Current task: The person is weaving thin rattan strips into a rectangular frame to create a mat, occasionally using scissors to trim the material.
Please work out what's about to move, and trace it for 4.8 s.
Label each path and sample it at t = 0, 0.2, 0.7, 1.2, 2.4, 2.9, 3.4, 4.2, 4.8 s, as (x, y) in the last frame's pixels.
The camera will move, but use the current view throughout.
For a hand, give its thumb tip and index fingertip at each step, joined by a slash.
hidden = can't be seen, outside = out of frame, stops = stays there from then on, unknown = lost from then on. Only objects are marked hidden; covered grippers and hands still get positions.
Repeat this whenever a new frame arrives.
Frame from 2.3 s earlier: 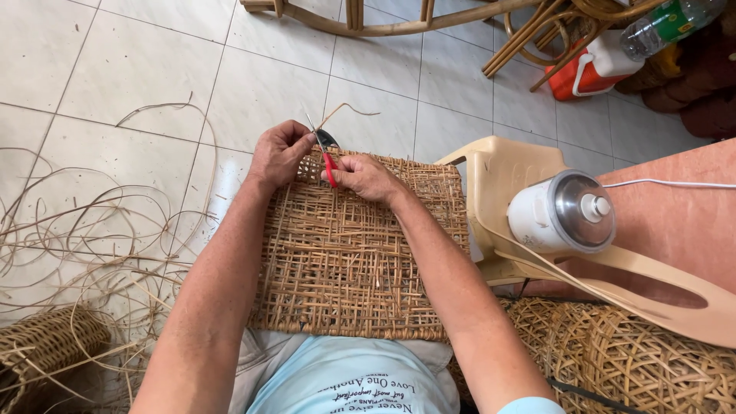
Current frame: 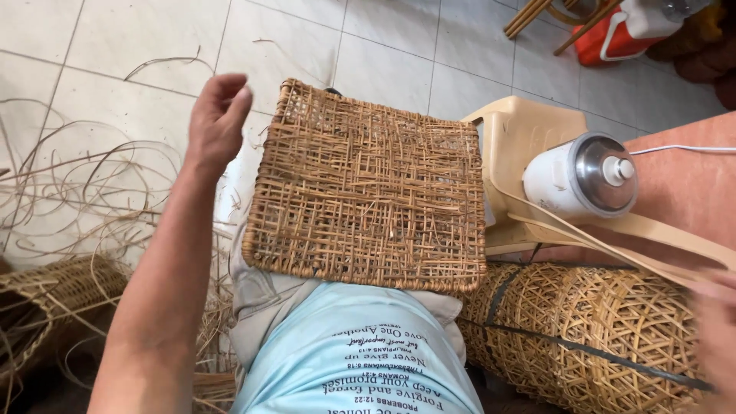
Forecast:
rectangular woven rattan mat: (368, 190) (368, 190) (367, 184) (369, 187) (396, 85) (378, 133) (300, 184) (290, 172) (280, 179)
thin rattan strip: hidden (157, 373) (125, 403) (207, 368) (378, 16) outside (533, 201) outside outside
left hand: (249, 93)/(248, 80) (215, 204)/(209, 169) (257, 278)/(252, 263) (267, 256)/(268, 249) outside outside outside unknown
right hand: (648, 268)/(659, 256) (464, 253)/(456, 238) (303, 282)/(288, 239) (317, 272)/(275, 223) (451, 65)/outside (516, 54)/outside (401, 117)/(371, 94) (332, 111)/(282, 44) (324, 120)/(312, 104)

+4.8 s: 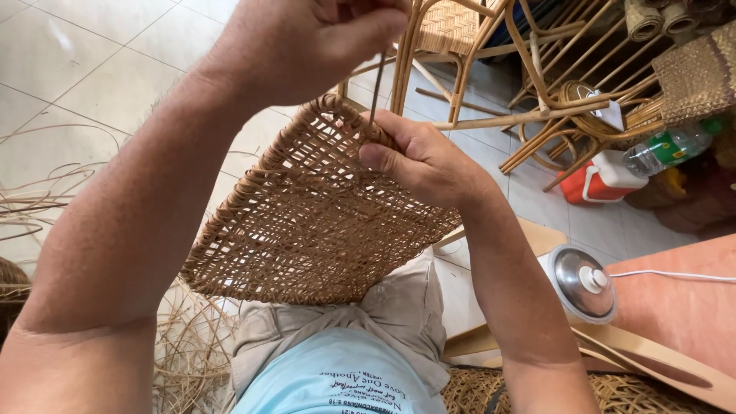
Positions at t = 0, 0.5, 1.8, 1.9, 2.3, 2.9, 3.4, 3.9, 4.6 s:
rectangular woven rattan mat: (320, 209) (316, 215) (304, 213) (306, 211) (317, 214) (387, 186) (370, 254) (377, 248) (367, 232)
thin rattan strip: (378, 80) (358, 54) (336, 68) (343, 97) (376, 230) (376, 230) (376, 230) (376, 230) (362, 269)
left hand: (395, 23)/(375, 37) (348, 113)/(340, 113) (332, 127)/(329, 123) (314, 107)/(318, 96) (239, 221)/(242, 191) (272, 193)/(269, 171) (278, 263)/(296, 220) (312, 256)/(293, 198) (324, 271)/(323, 261)
right hand: (363, 153)/(355, 154) (358, 171)/(350, 118) (354, 162)/(330, 125) (356, 161)/(332, 126) (354, 164)/(328, 125) (370, 210)/(343, 192) (347, 327)/(331, 317) (348, 318)/(328, 310) (323, 304)/(304, 301)

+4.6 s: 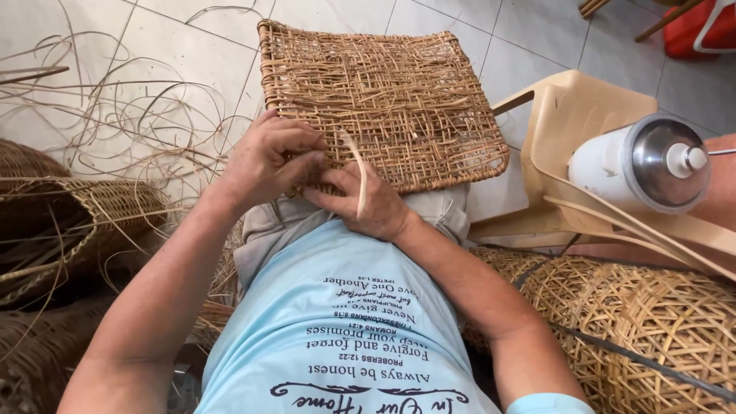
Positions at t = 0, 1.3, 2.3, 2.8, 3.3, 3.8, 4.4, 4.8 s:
thin rattan strip: (358, 161) (231, 160) (294, 95) (263, 159) (243, 89) (245, 85) (255, 82) (279, 85)
left hand: (324, 159)/(324, 147) (291, 137)/(292, 147) (303, 138)/(297, 141) (301, 138)/(302, 139) (293, 138)/(297, 136) (297, 148)/(295, 150) (299, 141)/(299, 144) (306, 135)/(303, 142)
right hand: (325, 198)/(304, 195) (316, 174)/(306, 159) (307, 167)/(308, 164) (313, 170)/(310, 168) (350, 136)/(347, 134) (326, 164)/(322, 158) (321, 164)/(319, 159) (312, 165)/(314, 163)

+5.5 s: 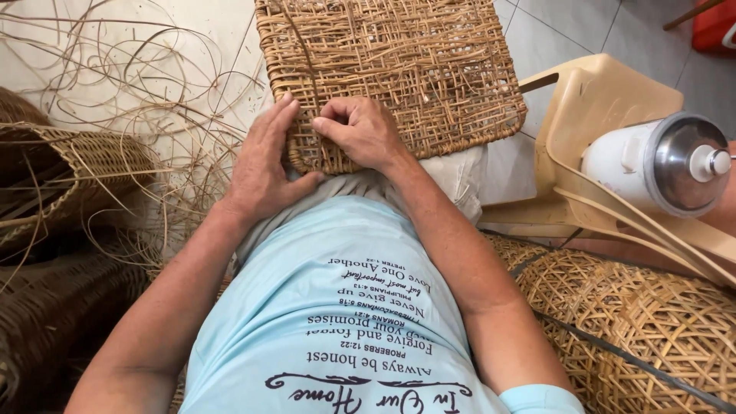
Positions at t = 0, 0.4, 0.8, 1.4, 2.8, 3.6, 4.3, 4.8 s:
thin rattan strip: (308, 63) (317, 54) (333, 28) (370, 15) (366, 120) (356, 124) (329, 174) (332, 181)
left hand: (323, 176)/(296, 101) (325, 169)/(303, 109) (323, 170)/(307, 129) (321, 171)/(297, 126) (326, 172)/(299, 110) (326, 173)/(301, 111) (326, 173)/(309, 117) (324, 175)/(306, 123)
right hand: (316, 121)/(319, 127) (312, 113)/(312, 120) (320, 75)/(320, 85) (356, 51)/(362, 39) (354, 107)/(356, 102) (334, 121)/(334, 117) (329, 163)/(332, 164) (332, 170)/(331, 178)

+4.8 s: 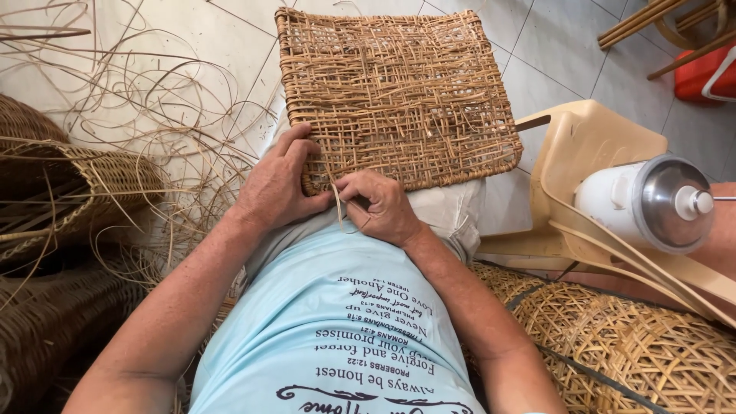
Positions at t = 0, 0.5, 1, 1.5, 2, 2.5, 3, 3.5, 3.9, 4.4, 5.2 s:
thin rattan strip: (338, 205) (336, 214) (337, 201) (330, 190) (335, 177) (339, 178) (336, 177) (326, 140) (315, 106) stops
left hand: (330, 200)/(317, 151) (329, 199)/(317, 146) (331, 200)/(317, 142) (329, 199)/(304, 116) (330, 200)/(310, 150) (330, 197)/(311, 155) (330, 198)/(309, 155) (328, 192)/(314, 157) (327, 194)/(308, 157) (329, 187)/(329, 161) (323, 187)/(312, 156)
right hand: (339, 195)/(338, 202) (339, 201)/(340, 207) (338, 193)/(337, 199) (331, 180)/(328, 185) (347, 166)/(332, 154) (317, 142)/(308, 133) (308, 133)/(307, 129) (310, 92)/(311, 97) (316, 62)/(318, 70) (323, 56)/(318, 51) (325, 55)/(316, 60)

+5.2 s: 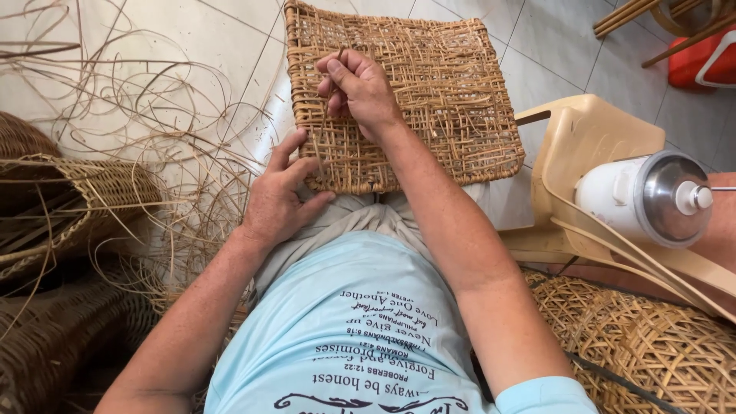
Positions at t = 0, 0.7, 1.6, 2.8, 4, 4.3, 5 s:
rectangular woven rattan mat: (403, 101) (404, 96) (404, 93) (414, 154) (422, 149) stops
thin rattan strip: (323, 117) (342, 90) (317, 66) (337, 89) (327, 141) (330, 108) (356, 103)
left hand: (331, 197)/(320, 166) (335, 192)/(322, 169) (331, 190)/(318, 166) (322, 191)/(293, 138) (319, 194)/(297, 138) (322, 193)/(302, 138) (321, 195)/(290, 132)
right hand: (329, 62)/(320, 68) (359, 20)/(347, 22) outside (502, 174)/(521, 168) (331, 149)/(327, 147) (324, 138)/(327, 144) (351, 97)/(348, 102)

